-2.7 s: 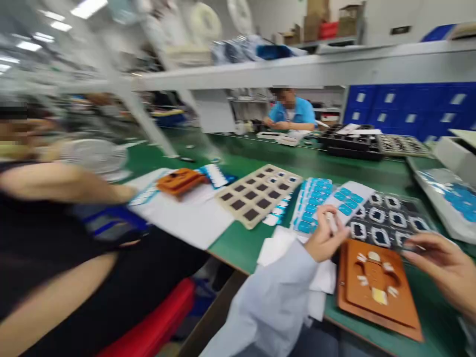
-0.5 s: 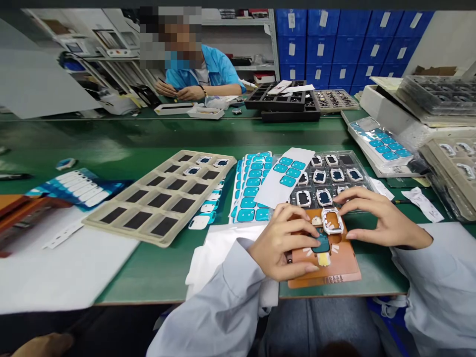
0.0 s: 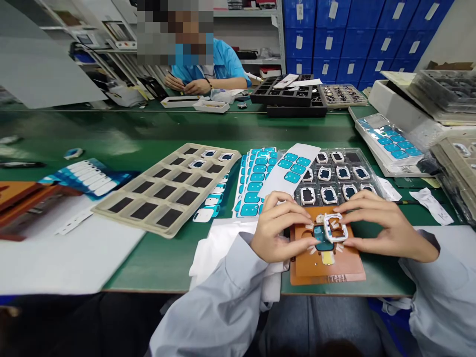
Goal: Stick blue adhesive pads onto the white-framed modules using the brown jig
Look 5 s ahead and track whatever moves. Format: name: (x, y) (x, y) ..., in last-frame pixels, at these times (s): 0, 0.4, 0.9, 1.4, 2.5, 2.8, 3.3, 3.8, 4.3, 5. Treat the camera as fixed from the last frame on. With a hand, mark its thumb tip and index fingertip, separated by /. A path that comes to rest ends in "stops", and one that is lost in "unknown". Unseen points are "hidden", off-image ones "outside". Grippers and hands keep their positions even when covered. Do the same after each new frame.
white backing sheet with blue pads: (290, 171) (290, 171) (290, 171) (293, 168) (281, 160) (280, 159) (277, 153) (284, 151) (291, 153) (306, 163)
white-framed module: (335, 228) (323, 235) (326, 237) (347, 216) (343, 173) stops
blue adhesive pad: (322, 239) (323, 237) (326, 238) (346, 214) (343, 173) hidden hidden hidden hidden hidden
left hand: (323, 246)/(315, 227) (329, 260)/(320, 223) (324, 270)/(326, 222) (297, 182)/(288, 167) (285, 179)/(274, 167) (285, 177)/(278, 176) (281, 171)/(281, 174) (283, 173)/(281, 171) (285, 177)/(284, 173) (287, 186)/(290, 175)
right hand: (342, 241)/(338, 227) (332, 250)/(329, 237) (333, 250)/(333, 237) (359, 232)/(346, 212) (348, 170)/(344, 170) (350, 169)/(346, 169) (346, 174)/(340, 169) (345, 172)/(339, 165) (345, 171)/(339, 165) (349, 162)/(350, 161)

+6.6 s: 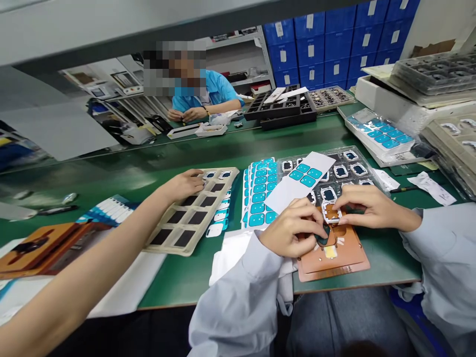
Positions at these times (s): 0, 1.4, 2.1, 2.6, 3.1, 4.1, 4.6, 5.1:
white backing sheet with blue pads: (301, 181) (301, 181) (301, 181) (306, 177) (293, 177) (310, 162) (310, 162) (267, 182)
white-framed module: (332, 211) (324, 231) (327, 230) (336, 214) (343, 173) hidden hidden (327, 161)
blue adhesive pad: (323, 235) (325, 233) (327, 231) (336, 213) (343, 173) hidden hidden hidden
blue adhesive pad: hidden hidden hidden hidden hidden (313, 176) (310, 180) (342, 177)
left hand: (315, 232)/(328, 242) (331, 256)/(321, 219) (332, 253)/(331, 215) (294, 186)/(291, 172) (288, 191)/(279, 176) (301, 192)/(297, 178) (298, 191)/(293, 177) (289, 191)/(289, 185)
right hand: (337, 222)/(335, 215) (334, 244)/(328, 230) (332, 243)/(335, 228) (345, 230)/(336, 199) (344, 180)/(341, 166) (321, 175)/(317, 175) (324, 177)/(311, 167) (345, 174)/(343, 177)

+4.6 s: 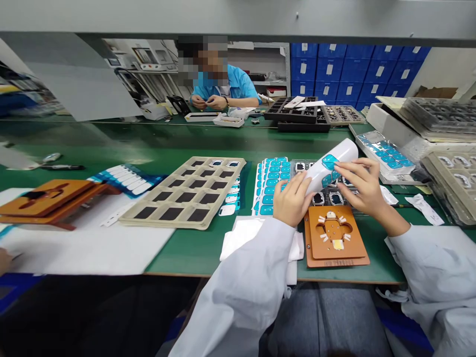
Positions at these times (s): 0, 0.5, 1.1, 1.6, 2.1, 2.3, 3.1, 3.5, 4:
white backing sheet with blue pads: (329, 167) (283, 178) (280, 183) stops
white-framed module: hidden (317, 198) (317, 198) (315, 197) (310, 195) (317, 191) (330, 208) (326, 205) (328, 209)
blue adhesive pad: (331, 179) (356, 183) (333, 222) (333, 229) stops
left hand: (312, 190)/(309, 178) (302, 189)/(301, 184) (315, 199)/(318, 205) (316, 200)/(314, 203) (313, 194)/(310, 198) (319, 196)/(316, 199) (335, 223)/(331, 197) (335, 228)/(331, 190) (338, 232)/(333, 196)
right hand: (339, 181)/(333, 169) (356, 182)/(354, 184) (345, 220)/(335, 226) (350, 234)/(334, 239) (349, 178)/(345, 172) (347, 174)/(345, 172) (336, 221)/(332, 204) (336, 218)/(335, 200) (333, 217)/(328, 209)

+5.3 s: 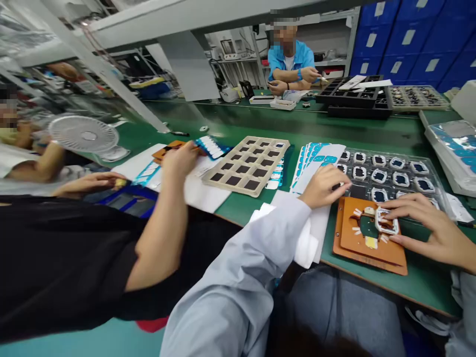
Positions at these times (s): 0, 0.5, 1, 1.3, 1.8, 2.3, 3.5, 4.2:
white backing sheet with blue pads: (320, 165) (320, 165) (320, 165) (320, 165) (320, 165) (323, 166) (355, 152) (326, 160)
white-framed module: (387, 220) (379, 219) (369, 223) (368, 224) (385, 222) (415, 203) hidden (379, 175)
blue adhesive pad: (369, 226) (369, 226) (369, 226) (368, 223) (385, 222) (415, 203) hidden hidden
blue adhesive pad: hidden hidden hidden hidden hidden hidden (360, 161) (397, 188)
left hand: (352, 183)/(350, 185) (374, 236)/(366, 209) (370, 242)/(367, 212) (368, 245)/(364, 217) (348, 180)/(348, 165) (328, 173)/(316, 162) (338, 181)/(343, 164) (323, 176)/(320, 161)
right hand: (390, 233)/(385, 222) (386, 231)/(382, 219) (376, 233)/(373, 225) (373, 236)/(377, 231) (388, 237)/(390, 207) (430, 210)/(402, 192) (372, 172)/(365, 167) (401, 182)/(410, 183)

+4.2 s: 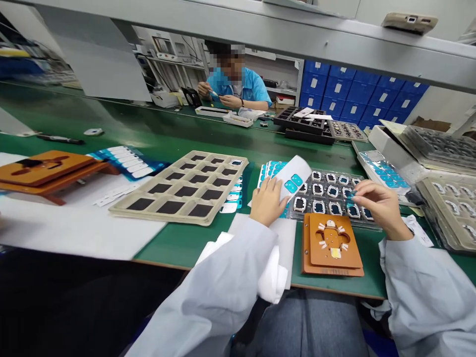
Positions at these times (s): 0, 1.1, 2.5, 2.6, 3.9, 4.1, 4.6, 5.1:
white backing sheet with blue pads: (290, 179) (277, 187) stops
white-framed module: (300, 204) (299, 205) (333, 228) (338, 223) (336, 232) (333, 235) (332, 236) (342, 230)
blue adhesive pad: (350, 201) (335, 230) (334, 237) (334, 237) (334, 237) (334, 237) (334, 236) (343, 229)
left hand: (288, 195)/(284, 180) (301, 212)/(299, 206) (329, 243)/(329, 221) (330, 245)/(331, 218) (332, 242)/(329, 222) (333, 250)/(331, 224) (331, 251)/(327, 230) (308, 199)/(309, 180)
right hand: (352, 197)/(357, 197) (338, 229)/(332, 230) (336, 242)/(336, 227) (341, 237)/(343, 225) (345, 240)/(342, 234) (343, 244)/(339, 239) (337, 247)/(341, 243) (345, 244)/(344, 219)

